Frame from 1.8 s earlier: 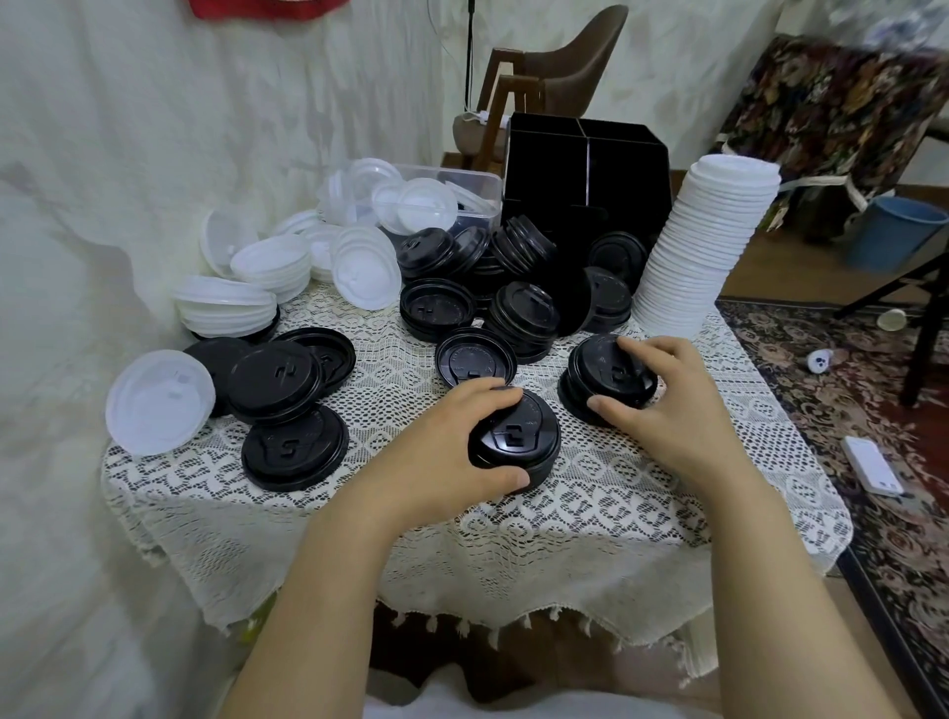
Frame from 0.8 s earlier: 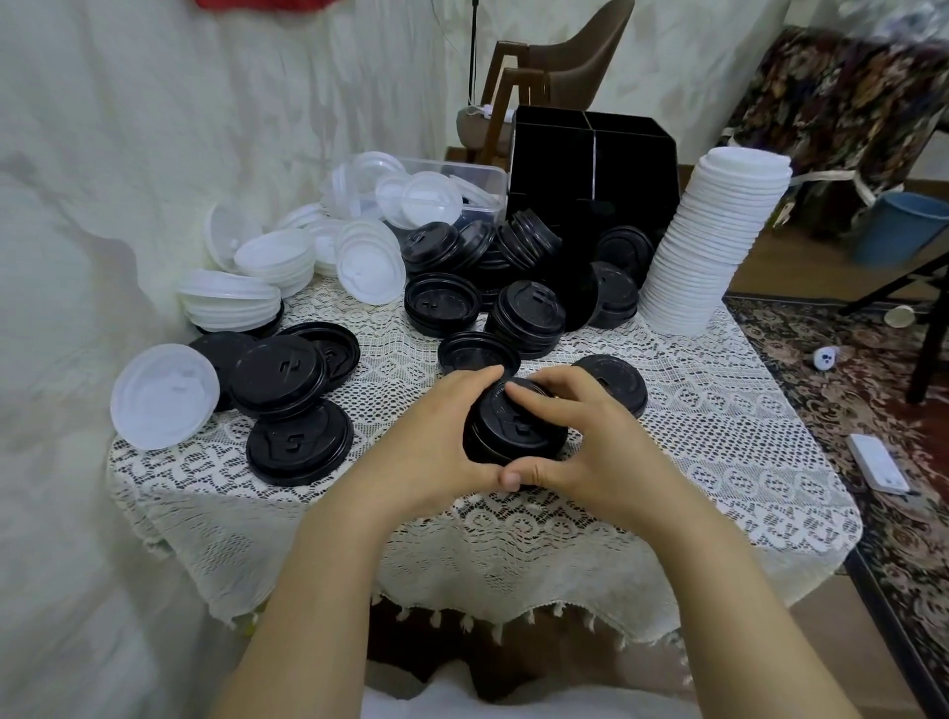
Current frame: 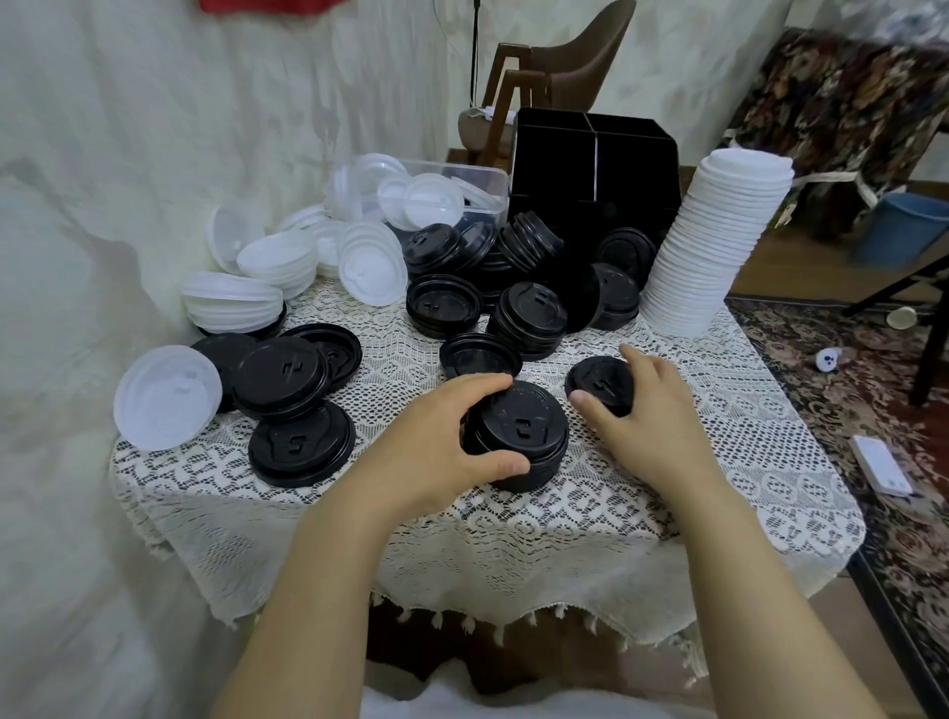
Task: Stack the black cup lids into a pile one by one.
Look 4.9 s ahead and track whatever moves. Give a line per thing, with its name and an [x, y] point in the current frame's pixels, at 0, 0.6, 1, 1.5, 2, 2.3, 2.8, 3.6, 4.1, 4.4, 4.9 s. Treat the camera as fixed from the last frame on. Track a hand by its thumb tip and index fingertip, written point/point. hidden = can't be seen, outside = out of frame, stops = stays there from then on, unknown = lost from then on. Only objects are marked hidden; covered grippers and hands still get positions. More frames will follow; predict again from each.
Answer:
bunch of black cup lids: [602, 385] [530, 405] [521, 415] [522, 418] [513, 417] stops
thin bunch of black cup lids: [480, 357] [480, 357] [480, 357] [480, 357] [480, 357] [480, 357] [479, 356] [464, 367] [432, 361] [421, 370] [435, 380]
left hand: [527, 462]/[514, 368] [530, 473]/[494, 340] [521, 464]/[497, 347] [542, 454]/[521, 364] [537, 456]/[517, 367] [538, 432]/[538, 354] [461, 394]/[492, 357] [443, 397]/[464, 387] [441, 381]/[424, 294] [439, 372]/[382, 309] [453, 395]/[405, 344]
right hand: [574, 390]/[621, 341] [519, 454]/[511, 358] [506, 469]/[497, 373] [510, 486]/[512, 354] [517, 422]/[502, 359] [515, 409]/[509, 355] [480, 468]/[506, 356] stops

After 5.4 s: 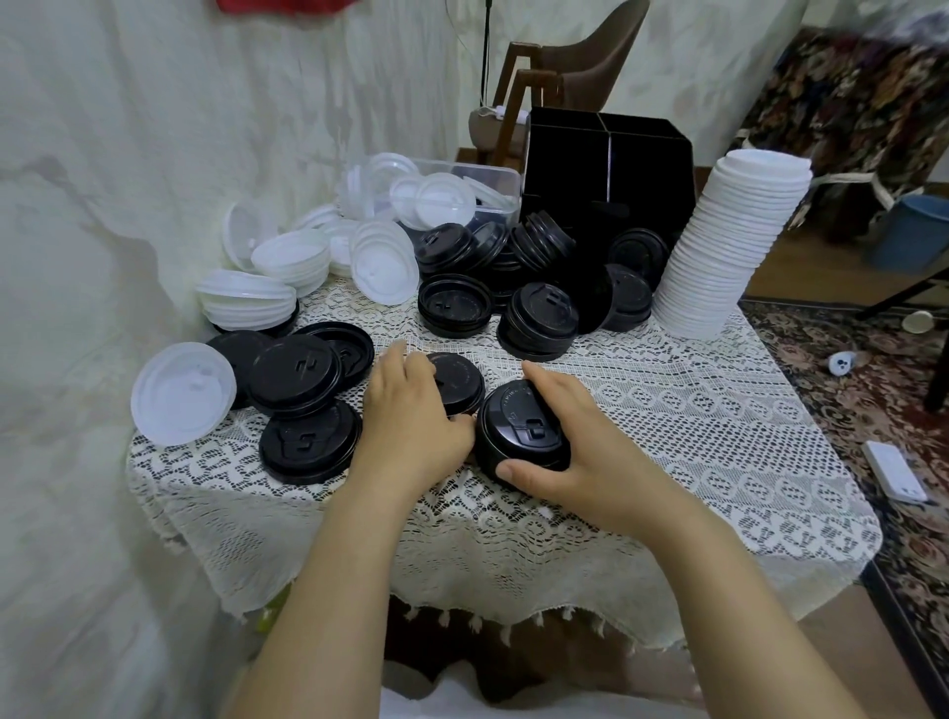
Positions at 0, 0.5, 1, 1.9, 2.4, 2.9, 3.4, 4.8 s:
main stack of black cup lids: [520, 445] [520, 445] [520, 445] [520, 445] [528, 445] [524, 407] [503, 380] [493, 365]
thin bunch of black cup lids: [448, 384] [452, 382] [467, 344] [537, 420] [529, 421] [526, 383] [502, 368] [501, 359]
left hand: [462, 408]/[429, 365] [461, 399]/[437, 354] [480, 372]/[465, 313] [554, 462]/[544, 396] [529, 476]/[535, 376] [504, 438]/[523, 341] [517, 398]/[500, 328] [520, 401]/[496, 329]
right hand: [490, 463]/[521, 353] [511, 471]/[524, 356] [508, 477]/[524, 355] [519, 490]/[530, 371] [530, 482]/[517, 370] [520, 451]/[515, 332] [499, 429]/[495, 322] [513, 328]/[542, 268]

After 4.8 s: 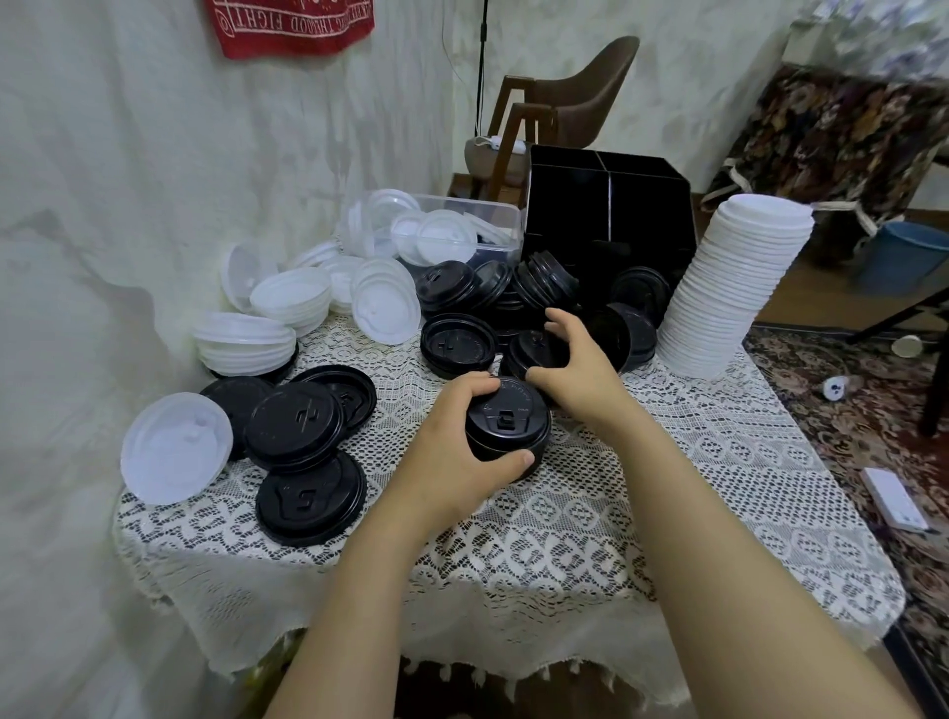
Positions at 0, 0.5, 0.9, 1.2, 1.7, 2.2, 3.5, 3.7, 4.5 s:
bunch of black cup lids: [535, 354] [537, 352] [542, 348] [546, 345] [508, 404] stops
bunch of black cup lids: hidden hidden hidden hidden hidden hidden [605, 390] [593, 431] [603, 449]
left hand: [528, 452]/[503, 376] [529, 452]/[503, 378] [529, 454]/[505, 379] [528, 455]/[503, 383] [533, 453]/[468, 344] [524, 418]/[495, 354] [531, 433]/[500, 357] stops
right hand: [518, 371]/[547, 308] [510, 365]/[558, 309] [519, 368]/[559, 303] [533, 379]/[545, 306] [508, 451]/[494, 366] [503, 449]/[493, 368] [564, 403]/[608, 375] [550, 456]/[610, 422] [588, 492]/[580, 397]

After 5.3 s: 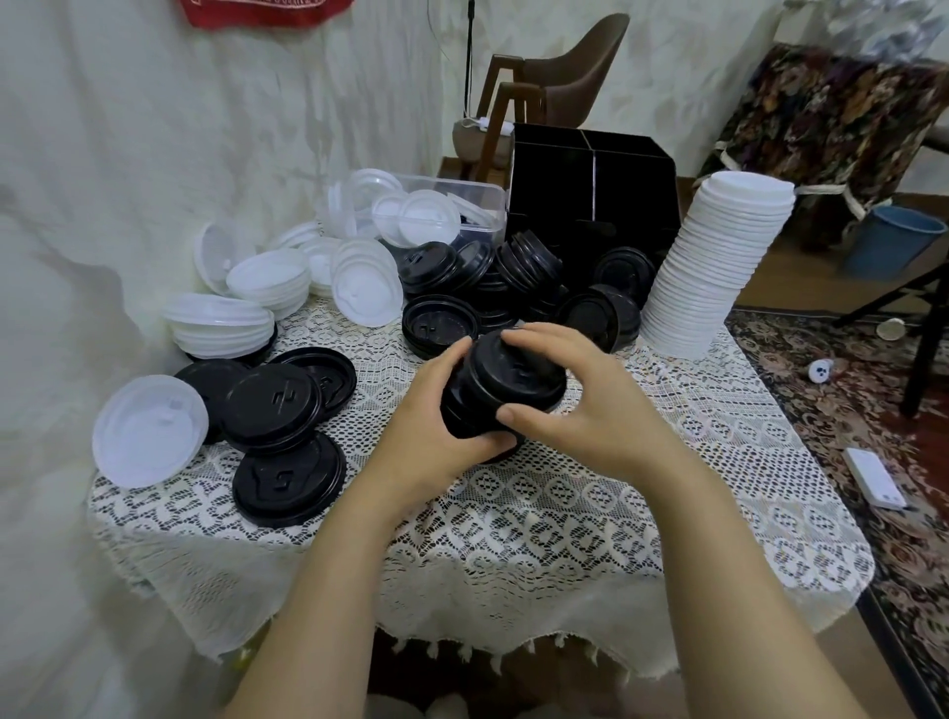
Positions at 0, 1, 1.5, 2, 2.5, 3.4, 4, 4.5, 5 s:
bunch of black cup lids: [515, 372] [491, 384] [493, 385] [493, 385] [493, 385] [493, 385] hidden hidden hidden
thin bunch of black cup lids: [523, 344] [523, 344] [523, 350] [529, 351] [564, 357] [564, 354] [530, 363] stops
bunch of black cup lids: hidden hidden hidden [535, 368] [558, 373] [552, 370] [510, 368] [506, 369] [501, 369]
left hand: [516, 436]/[475, 335] [523, 397]/[485, 329] [520, 406]/[494, 343] [519, 403]/[493, 343] [518, 405]/[492, 342] [517, 405]/[506, 352] [492, 373]/[510, 381] stops
right hand: [499, 410]/[498, 329] [497, 390]/[463, 359] [515, 375]/[526, 323] [510, 376]/[526, 341] [535, 384]/[559, 340] [532, 387]/[555, 326] [511, 397]/[511, 328] stops

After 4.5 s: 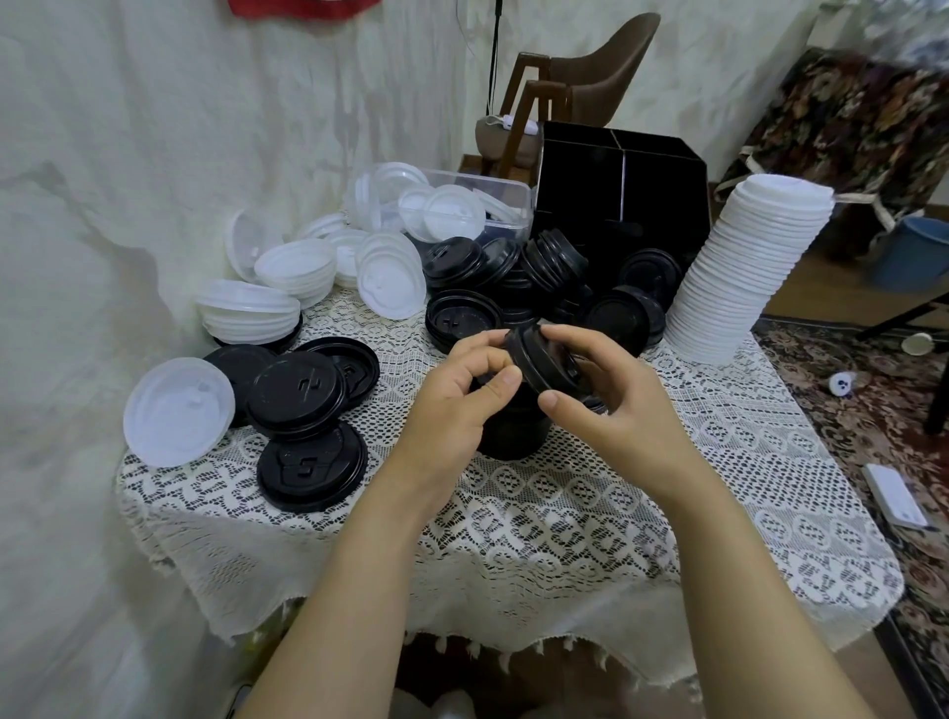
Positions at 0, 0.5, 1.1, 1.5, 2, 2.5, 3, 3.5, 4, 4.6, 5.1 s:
thin bunch of black cup lids: [556, 362] [555, 363] [537, 362] [637, 357] [652, 385] [672, 422] [672, 422] [672, 422] [646, 423] [535, 371] [518, 376]
bunch of black cup lids: [532, 366] [528, 365] [515, 364] [530, 373] [525, 360] [538, 361] [515, 381] [525, 384] [524, 384] hidden hidden
left hand: [516, 373]/[532, 386] [515, 372]/[535, 379] [515, 388]/[517, 395] [500, 385]/[513, 392] [475, 370]/[502, 351] [544, 434]/[488, 323] [531, 435]/[482, 322] [544, 422]/[518, 339] [558, 416]/[526, 341] [550, 426]/[475, 312] [542, 422]/[475, 317]
right hand: [539, 398]/[535, 330] [535, 397]/[535, 329] [518, 380]/[516, 311] [608, 370]/[627, 307] [536, 386]/[567, 273] [522, 389]/[530, 320] [497, 417]/[499, 342] [513, 419]/[517, 340] [621, 461]/[634, 380] [495, 406]/[518, 319] [483, 411]/[499, 329]

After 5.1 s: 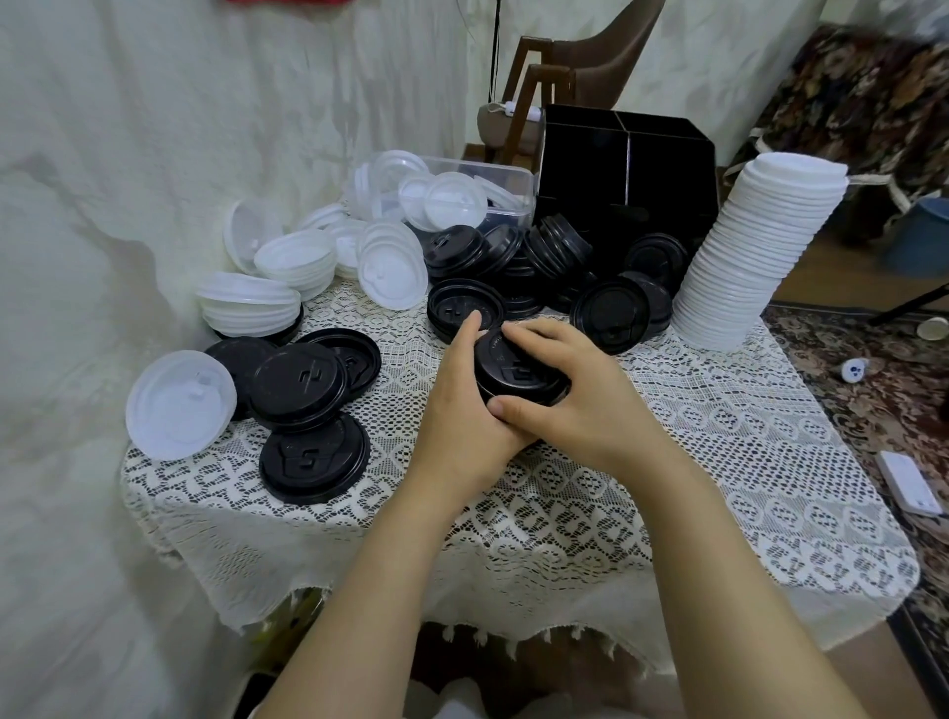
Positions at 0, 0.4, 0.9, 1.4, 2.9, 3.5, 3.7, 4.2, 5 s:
black cup lid: hidden hidden [574, 362] [576, 320] [531, 360] stops
thin bunch of black cup lids: [611, 314] [611, 314] [611, 314] hidden [622, 319] [627, 321] [597, 361] [592, 367] [576, 315]
left hand: [546, 412]/[477, 305] [550, 391]/[516, 319] [554, 388]/[527, 329] [559, 394]/[507, 314] [567, 386]/[543, 343] [568, 387]/[542, 342] [568, 386]/[542, 339] [567, 387]/[543, 339] [569, 397]/[541, 328]
right hand: [486, 401]/[501, 318] [509, 389]/[495, 325] [549, 385]/[576, 319] [566, 343]/[579, 287] [606, 355]/[653, 298] [634, 343]/[635, 323] [583, 386]/[599, 342] [576, 402]/[570, 333] [558, 348]/[553, 277]

